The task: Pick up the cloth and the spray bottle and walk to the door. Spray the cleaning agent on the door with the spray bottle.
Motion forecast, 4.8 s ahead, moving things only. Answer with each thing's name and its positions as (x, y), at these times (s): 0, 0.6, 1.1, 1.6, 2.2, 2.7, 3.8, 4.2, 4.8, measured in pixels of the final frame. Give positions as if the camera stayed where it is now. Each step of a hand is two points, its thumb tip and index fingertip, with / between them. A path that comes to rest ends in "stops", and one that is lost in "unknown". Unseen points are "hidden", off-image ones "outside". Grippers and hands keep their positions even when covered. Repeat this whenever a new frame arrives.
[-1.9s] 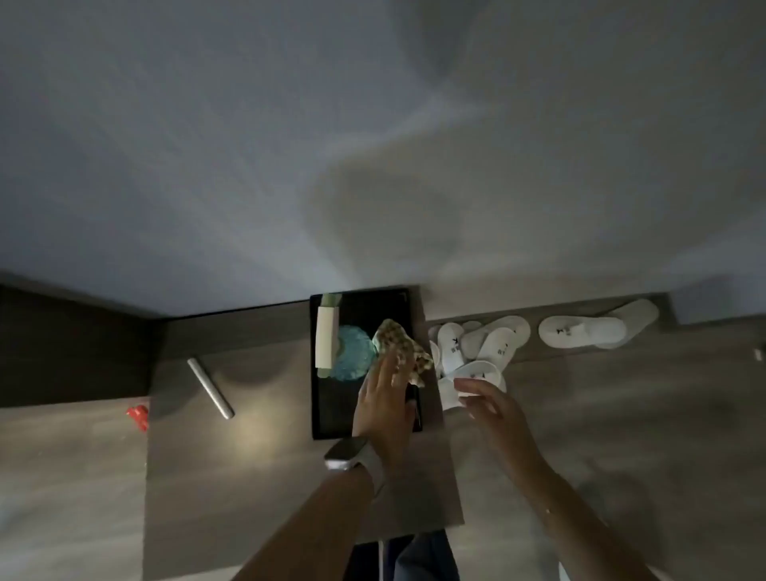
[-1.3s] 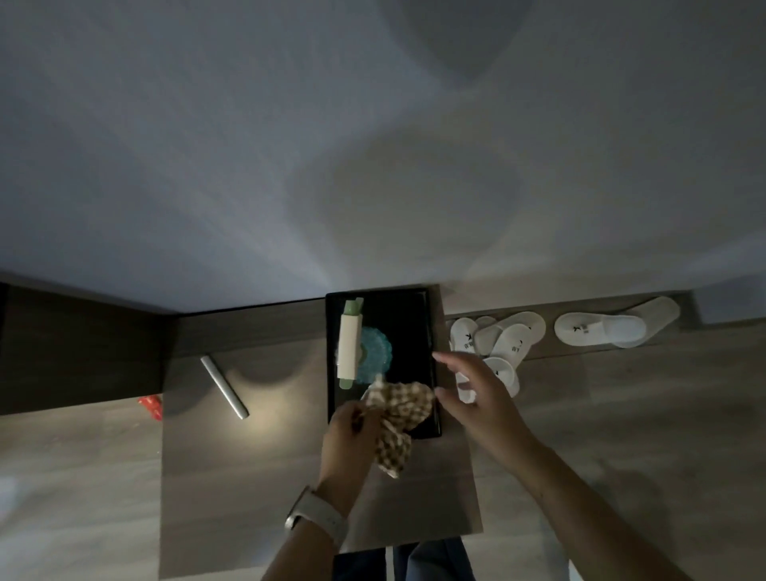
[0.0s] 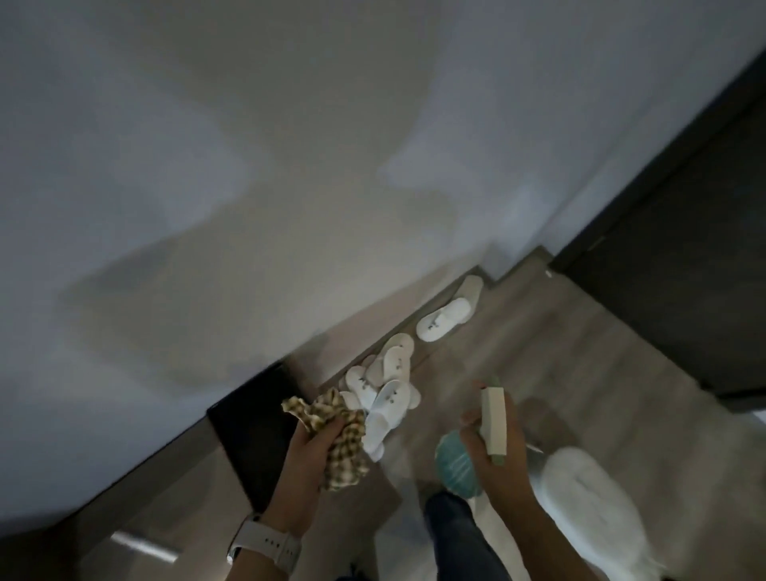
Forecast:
brown checkered cloth: (336, 435) (603, 279) (696, 149) outside outside outside outside outside outside
teal spray bottle with white nozzle: (468, 453) (681, 345) (755, 232) outside outside hidden outside outside outside
left hand: (344, 419)/(346, 409) (610, 258)/(600, 271) (707, 137)/(701, 155) outside outside outside outside outside outside
right hand: (456, 423)/(476, 401) (693, 307)/(704, 284) outside outside outside unknown

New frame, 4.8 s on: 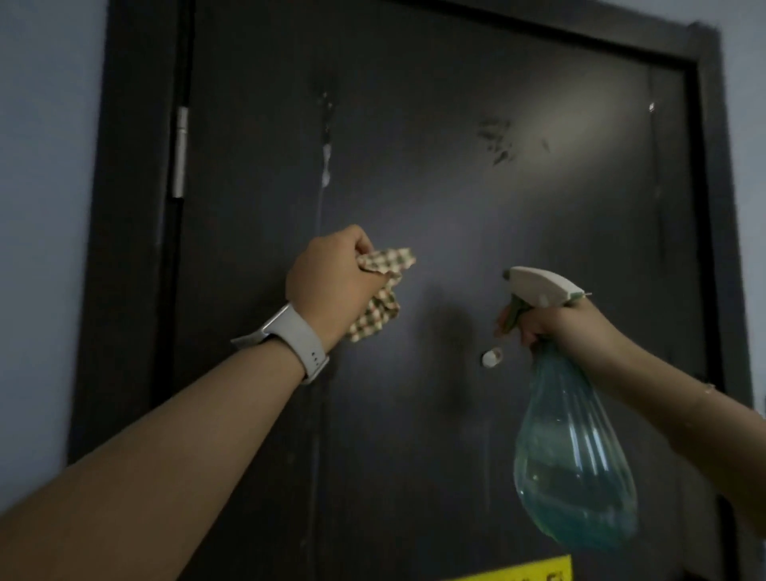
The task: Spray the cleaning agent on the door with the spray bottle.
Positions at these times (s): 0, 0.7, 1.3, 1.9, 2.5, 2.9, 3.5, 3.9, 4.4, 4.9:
brown checkered cloth: (381, 297) (422, 279) (429, 299) (442, 318) (452, 284) (452, 283) (453, 286) (461, 294) (461, 323) (453, 345)
teal spray bottle with white nozzle: (567, 425) (570, 223) (609, 341) (603, 562) (675, 380) (689, 268) (705, 300) (746, 424) (756, 480) (754, 547)
left hand: (396, 267)/(372, 261) (433, 249)/(415, 252) (430, 268)/(417, 268) (443, 287)/(433, 286) (446, 259)/(442, 256) (441, 258)/(442, 255) (450, 260)/(442, 255) (459, 276)/(460, 271) (483, 295)/(448, 292) (467, 324)/(450, 309)
right hand: (519, 339)/(493, 299) (542, 157)/(534, 162) (552, 273)/(537, 267) (536, 482)/(523, 474) (626, 314)/(605, 284) (657, 214)/(641, 190) (665, 240)/(647, 235) (689, 352)/(655, 334) (679, 402)/(648, 368) (694, 470)/(658, 448)

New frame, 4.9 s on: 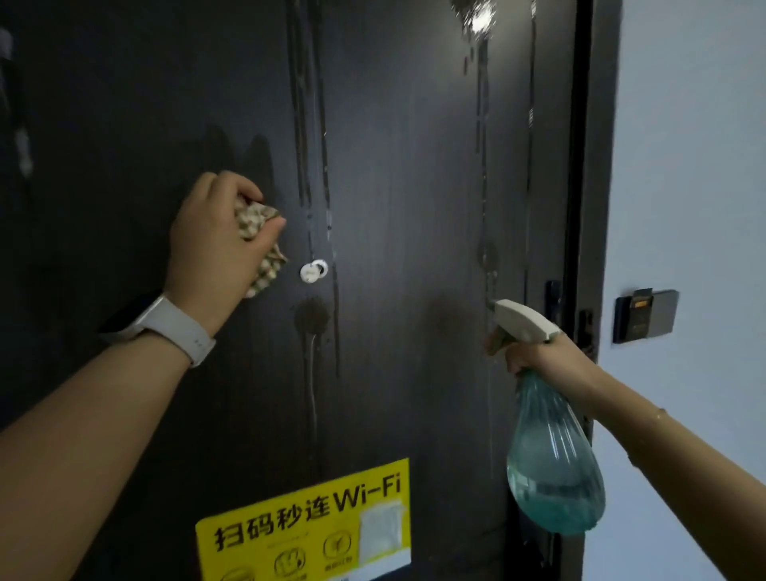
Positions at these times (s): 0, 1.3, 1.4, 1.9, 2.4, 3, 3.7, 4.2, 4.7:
brown checkered cloth: (262, 249) outside outside outside outside outside outside outside outside
teal spray bottle with white nozzle: (548, 434) outside outside outside outside outside outside outside outside
left hand: (279, 222)/(256, 203) outside outside outside outside outside outside outside outside
right hand: (511, 368)/(490, 349) outside outside outside outside outside outside outside outside

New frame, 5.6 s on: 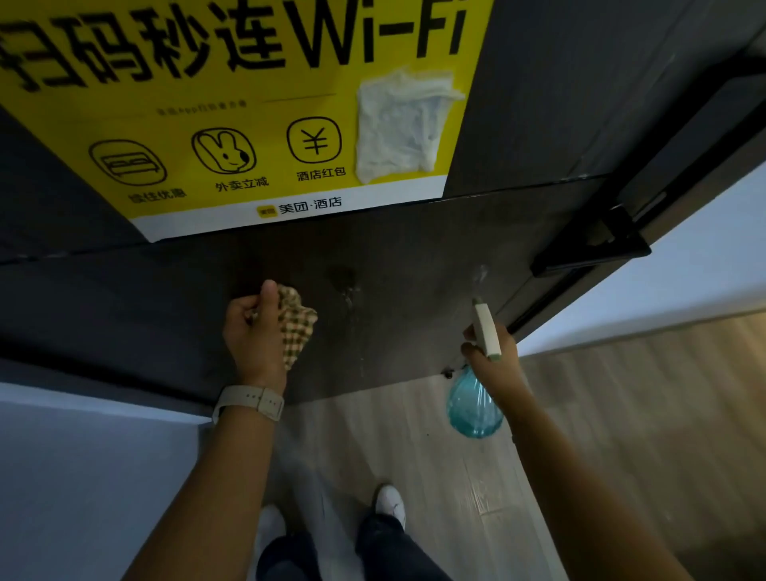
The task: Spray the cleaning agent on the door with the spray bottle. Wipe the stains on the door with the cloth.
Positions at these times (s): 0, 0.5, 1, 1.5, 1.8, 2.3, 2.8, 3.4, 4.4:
brown checkered cloth: (292, 323) (302, 330) (296, 337) (154, 539) outside (188, 550) (203, 532) (119, 528) hidden
teal spray bottle with white nozzle: (475, 388) (468, 425) (460, 426) (318, 479) (214, 506) (205, 467) (199, 452) (91, 499) hidden
left hand: (267, 284)/(268, 297) (277, 295)/(278, 305) (280, 293)/(282, 308) (144, 507)/(154, 502) outside/(124, 569) (182, 546)/(183, 541) (197, 531)/(193, 527) (97, 524)/(109, 509) unknown
right hand: (462, 347)/(470, 328) (450, 390)/(454, 370) (443, 398)/(442, 382) (321, 449)/(324, 444) (212, 483)/(222, 485) (209, 463)/(219, 455) (196, 444)/(204, 438) (152, 458)/(141, 448) unknown

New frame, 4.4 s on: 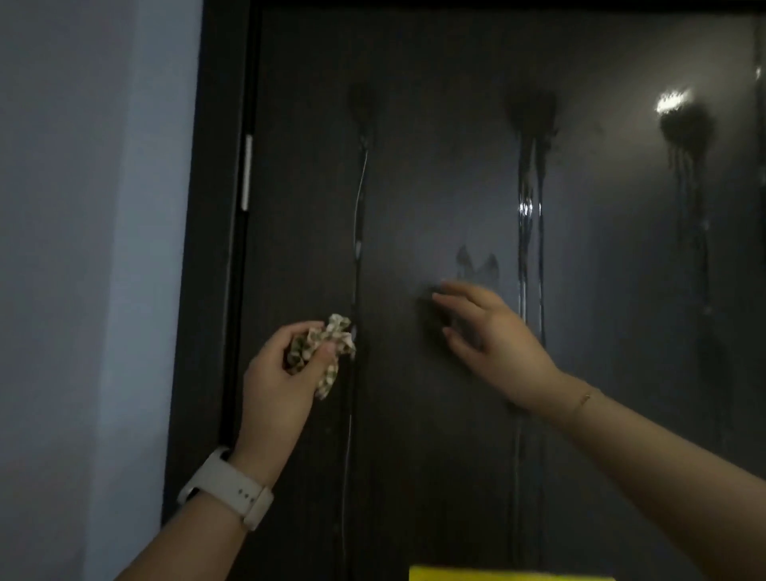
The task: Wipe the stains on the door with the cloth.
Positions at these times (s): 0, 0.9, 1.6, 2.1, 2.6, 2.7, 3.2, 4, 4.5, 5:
brown checkered cloth: (323, 350) (345, 187) (360, 134) (353, 162) (352, 193) (325, 147) (315, 144) (341, 65) (367, 132) (395, 80)
left hand: (333, 350)/(328, 330) (334, 197)/(343, 177) (356, 140)/(358, 122) (355, 167)/(360, 144) (340, 198)/(356, 180) (318, 153)/(327, 133) (302, 153)/(313, 129) (338, 72)/(338, 48) (360, 143)/(366, 117) (389, 86)/(394, 61)
right hand: (446, 334)/(434, 297) (391, 220)/(395, 155) (407, 218)/(405, 148) (409, 217)/(406, 150) (406, 164)/(399, 124) (396, 149)/(399, 107) (385, 131)/(395, 89) (387, 134)/(396, 95) (387, 147)/(404, 93) (394, 159)/(406, 102)

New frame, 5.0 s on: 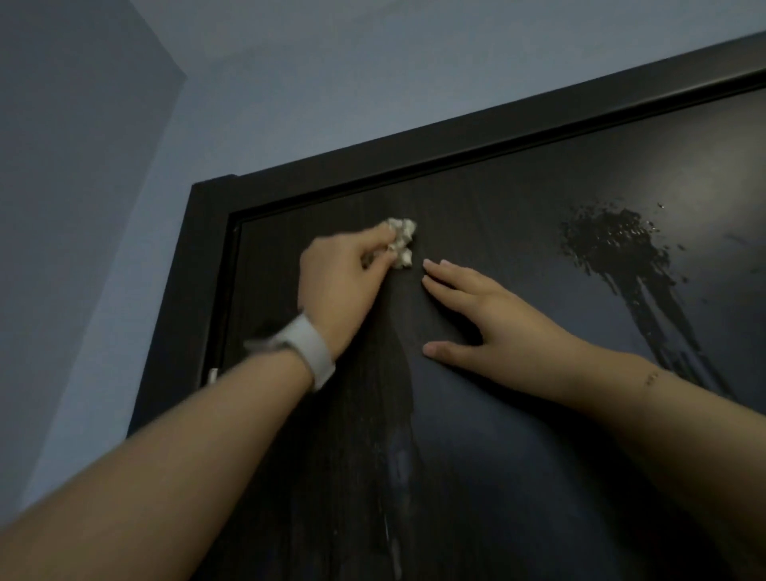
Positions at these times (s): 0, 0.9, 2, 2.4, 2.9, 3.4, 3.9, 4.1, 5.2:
brown checkered cloth: (399, 243) (428, 289) (566, 252) (560, 205) (569, 147) (655, 220) (662, 193) (716, 220) (722, 120)
left hand: (392, 252)/(392, 224) (426, 300)/(423, 266) (566, 269)/(553, 232) (559, 220)/(551, 188) (574, 152)/(563, 133) (647, 233)/(644, 201) (660, 204)/(654, 174) (708, 227)/(702, 197) (727, 130)/(710, 107)
right hand: (420, 346)/(419, 264) (469, 373)/(464, 276) (710, 227)/(691, 183) (711, 229)/(696, 184) (719, 223)/(702, 180) (724, 224)/(703, 184) (728, 237)/(706, 192) outside outside

